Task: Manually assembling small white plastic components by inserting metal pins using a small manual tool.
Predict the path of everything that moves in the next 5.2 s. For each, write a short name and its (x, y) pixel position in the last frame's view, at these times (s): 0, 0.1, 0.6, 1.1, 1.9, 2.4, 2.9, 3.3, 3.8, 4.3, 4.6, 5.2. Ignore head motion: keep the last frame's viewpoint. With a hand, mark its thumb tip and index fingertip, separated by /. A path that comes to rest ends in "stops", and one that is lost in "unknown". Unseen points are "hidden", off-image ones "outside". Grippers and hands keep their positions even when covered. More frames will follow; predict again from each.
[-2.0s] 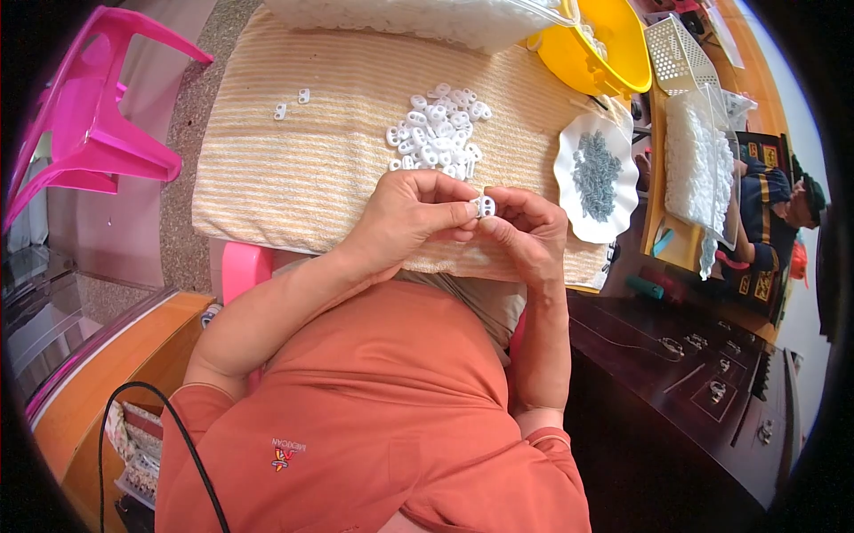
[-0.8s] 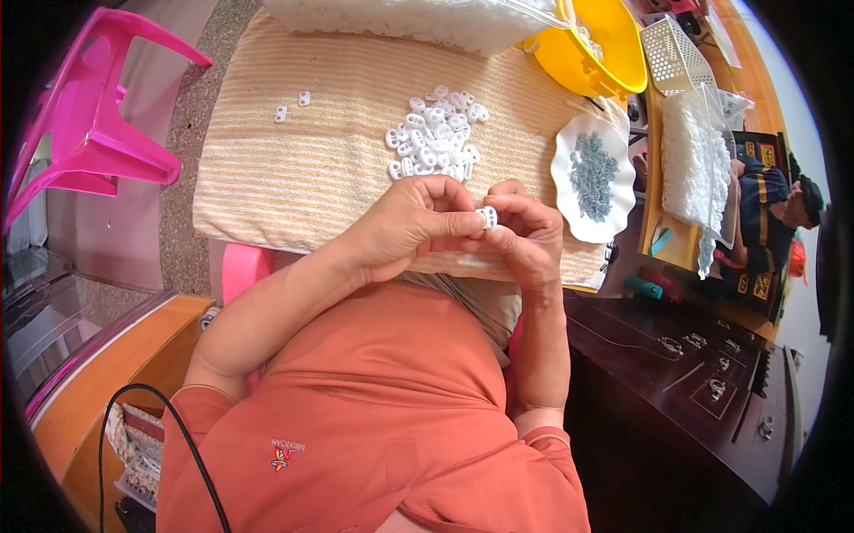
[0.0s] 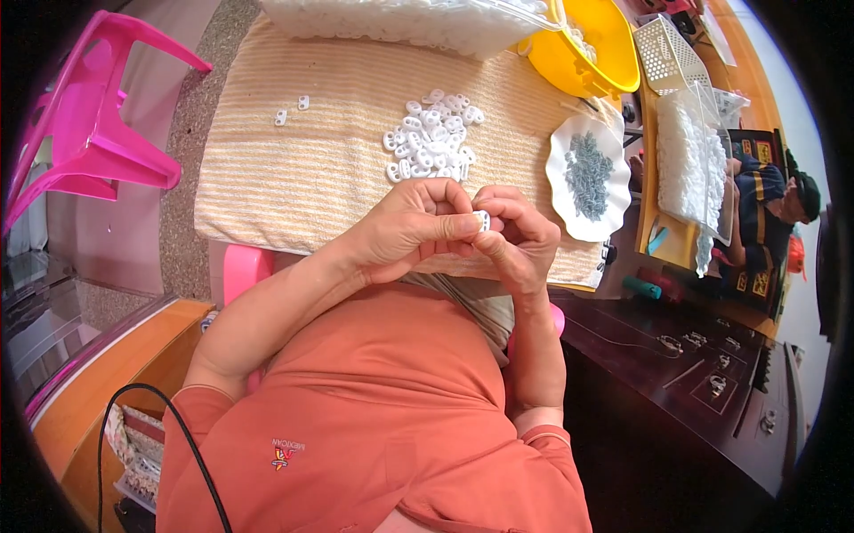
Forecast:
left hand: (475, 218)/(469, 219) (475, 219)/(470, 221) (471, 227)/(463, 230) (474, 214)/(463, 216) (477, 219)/(470, 220) (476, 214)/(478, 216) (474, 212)/(477, 219) (470, 209)/(472, 213) (470, 219)/(475, 223) (465, 201)/(474, 209) stops
right hand: (474, 236)/(480, 207) (474, 237)/(480, 208) (468, 244)/(479, 215) (469, 239)/(479, 204) (475, 242)/(481, 206) (470, 245)/(485, 206) (466, 246)/(485, 209) (465, 245)/(485, 208) (463, 251)/(480, 221) (466, 242)/(481, 211) stops

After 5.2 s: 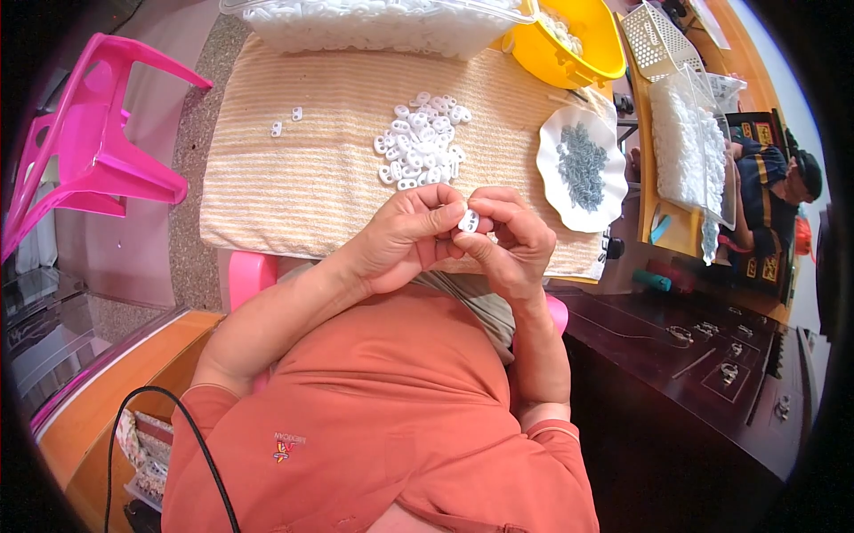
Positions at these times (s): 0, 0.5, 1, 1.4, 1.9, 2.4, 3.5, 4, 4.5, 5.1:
folding knife with blue handle: (659, 228) (659, 228) (659, 228) (659, 228) (662, 221) (660, 230) (629, 231) (623, 246) (608, 265) (572, 269)
left hand: (455, 201)/(462, 212) (456, 211)/(459, 218) (459, 203)/(465, 205) (452, 201)/(459, 204) (462, 213)/(462, 215) (469, 224)/(466, 222) (473, 231)/(471, 230) (474, 235)/(473, 233) stops
right hand: (459, 238)/(471, 207) (455, 244)/(467, 213) (457, 228)/(472, 200) (473, 229)/(489, 209) (657, 225)/(667, 225) (641, 234)/(660, 223) (639, 227)/(645, 224) (631, 240)/(636, 237) (611, 253)/(615, 245) (579, 281)/(585, 258)

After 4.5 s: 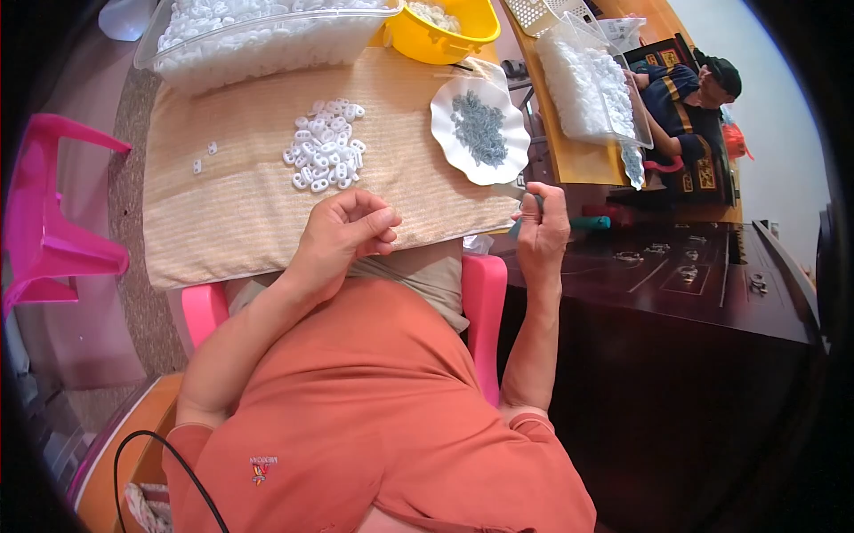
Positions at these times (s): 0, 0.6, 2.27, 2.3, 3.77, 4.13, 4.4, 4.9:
folding knife with blue handle: (528, 208) (495, 222) (423, 220) (424, 222) (436, 235) stops
right hand: (528, 196)/(530, 189) (506, 231)/(504, 207) (418, 215)/(409, 221) (420, 216)/(410, 222) (432, 235)/(427, 232) (431, 238)/(423, 236) (427, 240)/(420, 235) (425, 237)/(418, 234)

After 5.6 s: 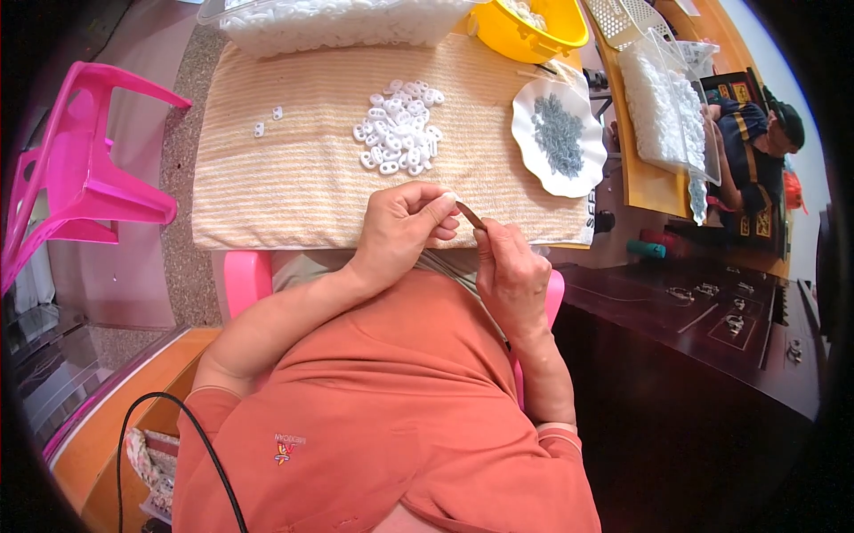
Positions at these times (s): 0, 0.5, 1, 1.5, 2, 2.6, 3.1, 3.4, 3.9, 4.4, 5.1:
folding knife with blue handle: (478, 224) (479, 221) (502, 227) (447, 266) (427, 264) (631, 195) (631, 186) (623, 187) hidden hidden (536, 200)
left hand: (449, 196)/(454, 201) (451, 193)/(453, 198) (447, 191)/(449, 198) (449, 199)/(445, 195) (442, 197)/(443, 198) (441, 195)/(442, 196) (449, 203)/(449, 205) (452, 204)/(454, 207) (444, 200)/(447, 202) (435, 209)/(436, 209) (441, 213)/(441, 211)
right hand: (485, 239)/(487, 225) (483, 233)/(482, 226) (502, 240)/(501, 219) (485, 284)/(467, 256) (413, 266)/(429, 249) (673, 180)/(669, 175) (658, 175)/(658, 177) (663, 176)/(662, 179) (642, 177)/(642, 184) (594, 232)/(585, 233) (549, 226)/(549, 224)

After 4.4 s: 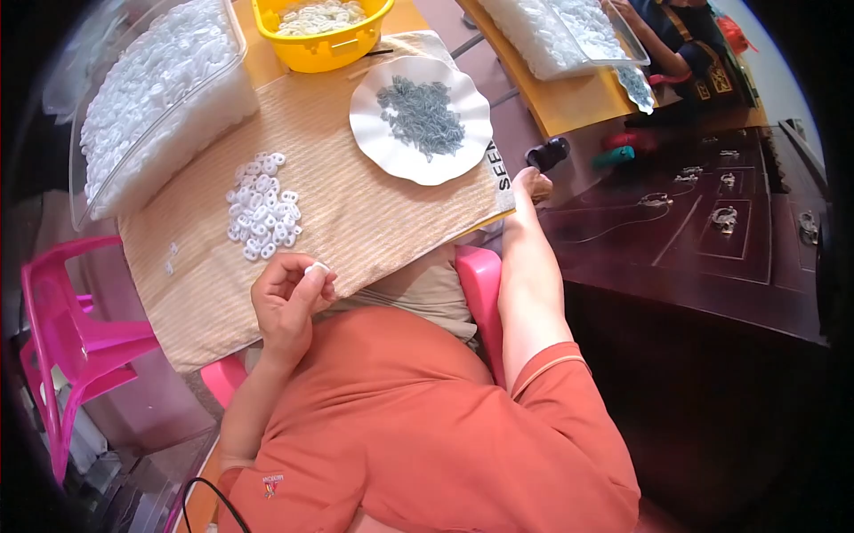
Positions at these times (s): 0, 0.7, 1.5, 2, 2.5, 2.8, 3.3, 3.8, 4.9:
white plastic cord lock shell: (318, 268) (326, 266) (333, 264) (341, 264) (345, 252) (347, 249) (350, 245) (343, 242) (334, 225)
folding knife with blue handle: hidden (473, 164) (469, 172) (474, 158) (481, 136) (489, 115) (558, 108) hidden (506, 103)
left hand: (313, 271)/(315, 269) (327, 266)/(326, 265) (339, 264)/(342, 269) (344, 269)/(344, 267) (347, 255)/(347, 255) (350, 251)/(350, 251) (351, 249)/(352, 248) (346, 243)/(350, 244) (330, 228)/(341, 225)
right hand: (538, 172)/(530, 177) (496, 184)/(497, 181) (463, 181)/(465, 171) (453, 193)/(455, 191) (461, 130)/(464, 130) (483, 121)/(491, 119) (558, 100)/(571, 104) (529, 90)/(536, 88) (354, 237)/(335, 215)

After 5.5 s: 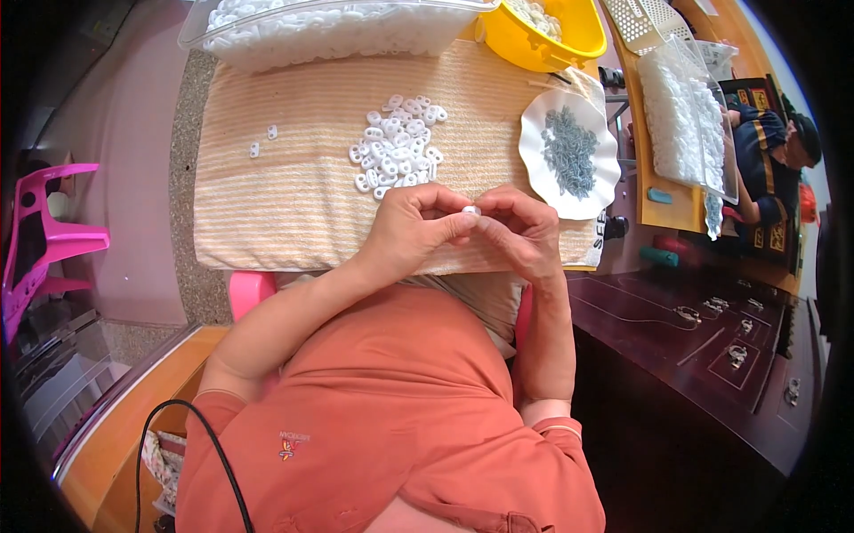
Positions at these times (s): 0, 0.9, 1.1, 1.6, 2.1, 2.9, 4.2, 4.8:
white plastic cord lock shell: (471, 211) (467, 211) (468, 211) (463, 206) (459, 207) (453, 214) (449, 207) (460, 202)
left hand: (471, 220)/(471, 213) (463, 213)/(469, 204) (464, 216)/(470, 206) (461, 209)/(465, 201) (464, 212)/(468, 201) (466, 217)/(461, 214) (463, 208)/(460, 205) (455, 201)/(464, 189)
right hand: (480, 224)/(478, 209) (480, 217)/(474, 204) (480, 218)/(476, 203) (487, 213)/(483, 198) (489, 215)/(484, 198) (486, 217)/(476, 203) (481, 214)/(474, 195) (489, 204)/(482, 190)

